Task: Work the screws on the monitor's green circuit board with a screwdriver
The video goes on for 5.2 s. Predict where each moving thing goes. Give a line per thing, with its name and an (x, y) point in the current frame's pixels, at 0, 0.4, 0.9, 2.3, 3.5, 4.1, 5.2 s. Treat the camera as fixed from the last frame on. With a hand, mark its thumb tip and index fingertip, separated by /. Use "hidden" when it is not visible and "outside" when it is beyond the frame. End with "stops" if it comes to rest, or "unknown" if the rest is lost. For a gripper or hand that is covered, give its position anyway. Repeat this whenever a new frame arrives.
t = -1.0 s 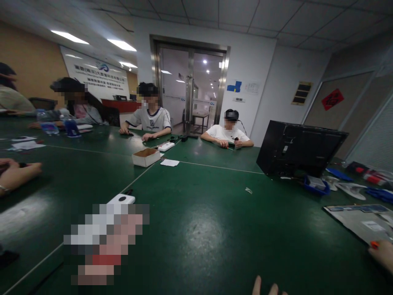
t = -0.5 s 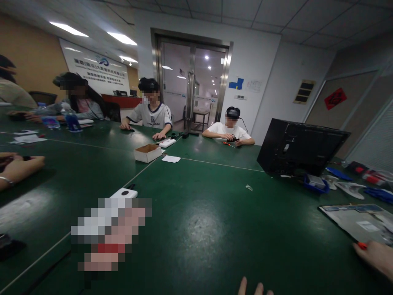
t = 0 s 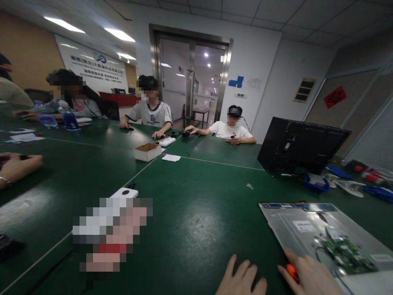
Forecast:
orange and black screwdriver: (292, 271) (224, 281) (188, 291) (278, 245) (264, 235) (253, 221) (239, 288)
silver monitor panel: (332, 244) (288, 248) (254, 248) (228, 250) stops
green circuit board: (346, 254) (291, 252) (256, 248) (234, 260) stops
right hand: (283, 263)/(281, 256) outside/(213, 267) outside/(181, 286) (272, 257)/(257, 230) (261, 240)/(257, 241) (252, 227)/(251, 231) (239, 287)/(220, 262)

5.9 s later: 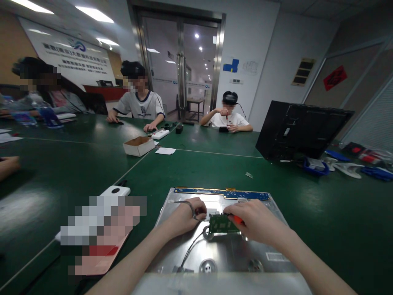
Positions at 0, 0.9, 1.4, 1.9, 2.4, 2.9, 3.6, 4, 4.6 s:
orange and black screwdriver: (238, 221) (239, 254) (240, 237) (243, 192) (239, 205) stops
green circuit board: (225, 224) (227, 250) (228, 251) stops
left hand: (203, 215)/(204, 219) (203, 215)/(205, 218) (203, 215)/(205, 218) (205, 215)/(205, 217) (199, 213)/(207, 217) (205, 225)/(212, 229) (208, 229)/(212, 229) (207, 227)/(211, 227) (203, 214)/(206, 218)
right hand: (233, 219)/(224, 217) (229, 273)/(225, 251) (228, 259)/(218, 231) (244, 180)/(233, 192) (239, 187)/(229, 201) stops

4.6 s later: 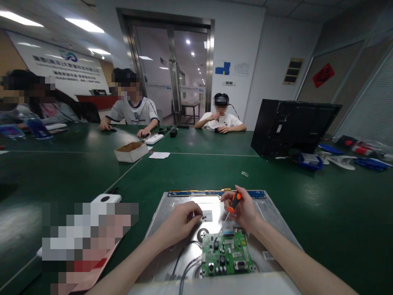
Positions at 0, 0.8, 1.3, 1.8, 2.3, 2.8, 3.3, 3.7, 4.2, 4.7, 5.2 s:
orange and black screwdriver: (233, 205) (232, 208) (231, 209) (231, 209) (231, 209) (231, 209) (232, 207) (228, 190) (222, 192) (221, 202) (221, 204)
left hand: (198, 217)/(201, 221) (198, 226)/(199, 229) (204, 236)/(206, 237) (203, 237)/(206, 239) stops
right hand: (233, 185)/(223, 200) (232, 186)/(223, 202) (231, 187)/(222, 202) (230, 186)/(223, 202) (231, 186)/(223, 203) (231, 186)/(222, 202) (232, 184)/(226, 200) (227, 187)/(225, 192) (219, 182)/(223, 177) (217, 205)/(223, 186) (215, 211)/(221, 189)

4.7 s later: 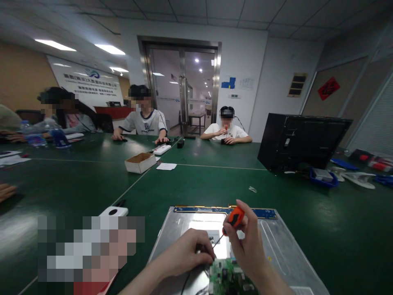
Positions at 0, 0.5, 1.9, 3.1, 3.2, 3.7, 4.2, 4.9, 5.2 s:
orange and black screwdriver: (232, 222) (231, 224) (221, 224) stops
right hand: (227, 225)/(234, 204) (225, 232)/(232, 207) (220, 234)/(220, 207) (221, 238)/(220, 210) stops

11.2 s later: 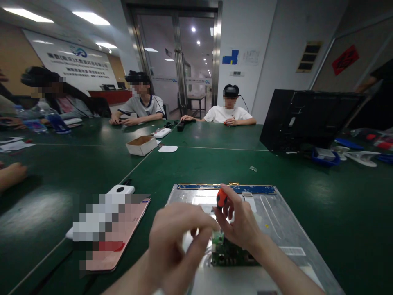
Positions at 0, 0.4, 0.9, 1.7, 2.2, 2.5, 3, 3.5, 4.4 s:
left hand: (199, 214)/(199, 231) (210, 220)/(213, 224) (210, 229)/(215, 228) stops

